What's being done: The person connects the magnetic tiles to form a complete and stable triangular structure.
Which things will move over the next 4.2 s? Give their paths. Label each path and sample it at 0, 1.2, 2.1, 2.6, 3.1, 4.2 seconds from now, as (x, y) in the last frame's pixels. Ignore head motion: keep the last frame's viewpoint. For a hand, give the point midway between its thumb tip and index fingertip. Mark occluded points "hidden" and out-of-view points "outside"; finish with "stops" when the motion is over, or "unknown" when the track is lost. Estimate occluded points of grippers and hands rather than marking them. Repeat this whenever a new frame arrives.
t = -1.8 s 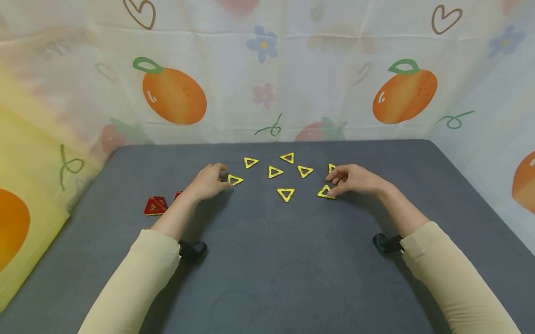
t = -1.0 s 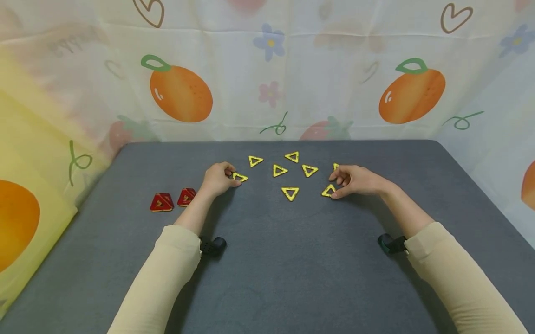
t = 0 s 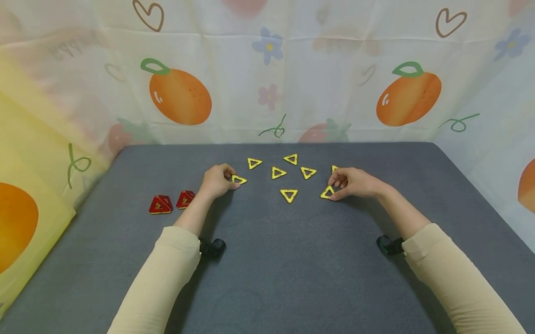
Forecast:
yellow and red triangular magnetic tile: (329, 193) (263, 240) stops
yellow and red triangular magnetic tile: (238, 180) (238, 180) (238, 180) (239, 180) (238, 180) (244, 217)
left hand: (232, 178) (232, 178) (232, 178) (232, 178) (233, 177) (242, 217)
right hand: (324, 191) (257, 236) (255, 237) (258, 239) stops

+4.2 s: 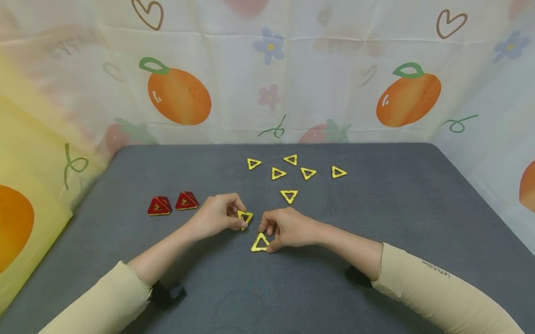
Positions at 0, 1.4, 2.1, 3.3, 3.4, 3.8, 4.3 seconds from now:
yellow and red triangular magnetic tile: (244, 218) (252, 235) stops
left hand: (242, 219) (249, 241) stops
right hand: (259, 242) (260, 241) (260, 241) (288, 187) (289, 184) (283, 192) (283, 195)

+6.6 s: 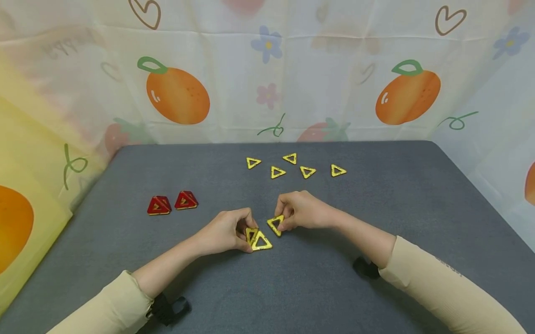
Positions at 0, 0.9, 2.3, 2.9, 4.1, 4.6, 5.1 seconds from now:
yellow and red triangular magnetic tile: (277, 225) (269, 231) (266, 236) stops
right hand: (272, 223) (266, 232) (259, 237) (259, 238) (286, 186) (322, 159) (330, 163)

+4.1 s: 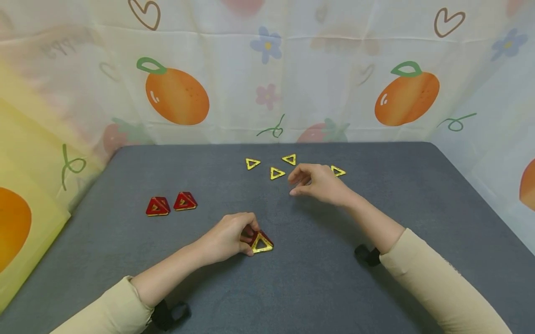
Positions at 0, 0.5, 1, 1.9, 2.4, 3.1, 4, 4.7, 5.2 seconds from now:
yellow and red triangular magnetic tile: (337, 172) (337, 172) (337, 172) (337, 170) (338, 170) (338, 168) (314, 174) (291, 201) (281, 220)
right hand: (285, 187) (321, 160) (330, 164) (329, 169) (329, 171) (333, 164) (309, 171) (286, 201) (278, 221)

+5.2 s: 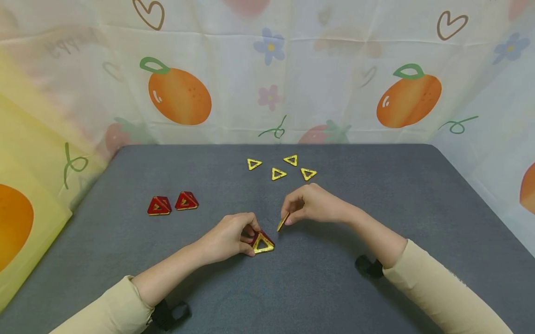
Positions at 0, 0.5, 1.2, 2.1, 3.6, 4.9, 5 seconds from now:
yellow and red triangular magnetic tile: (263, 245) (263, 245) (263, 245) (263, 245) (263, 249) (252, 232) (249, 228)
yellow and red triangular magnetic tile: (255, 238) (255, 238) (255, 239) (255, 239) (258, 240) (247, 223) (244, 220)
yellow and red triangular magnetic tile: (267, 238) (267, 238) (267, 238) (267, 238) (266, 239) (253, 221) (251, 218)
yellow and red triangular magnetic tile: (283, 221) (276, 224) (267, 243) (263, 244) (262, 244) (251, 227) (248, 223)
left hand: (252, 245) (252, 245) (253, 244) (251, 241) (253, 243) (242, 227) (240, 224)
right hand: (279, 222) (273, 223) (263, 237) (264, 238) (262, 243) (250, 227) (248, 224)

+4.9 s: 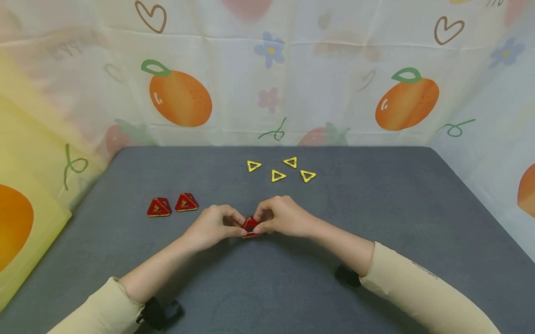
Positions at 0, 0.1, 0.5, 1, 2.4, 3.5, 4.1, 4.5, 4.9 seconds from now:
yellow and red triangular magnetic tile: (252, 233) (249, 229) (238, 208) (222, 197) (215, 202) stops
yellow and red triangular magnetic tile: (247, 225) (244, 221) (234, 200) (217, 191) (211, 196) hidden (211, 197) stops
yellow and red triangular magnetic tile: (253, 223) (252, 219) (240, 199) (225, 189) (219, 194) stops
yellow and red triangular magnetic tile: (251, 228) (248, 224) (237, 203) (221, 194) (215, 198) stops
left hand: (242, 228) (240, 225) (228, 204) (214, 189) (206, 192) (222, 179) (237, 158) (246, 157) (246, 161)
right hand: (250, 228) (248, 225) (236, 204) (221, 193) (215, 197) (293, 161) (302, 173) stops

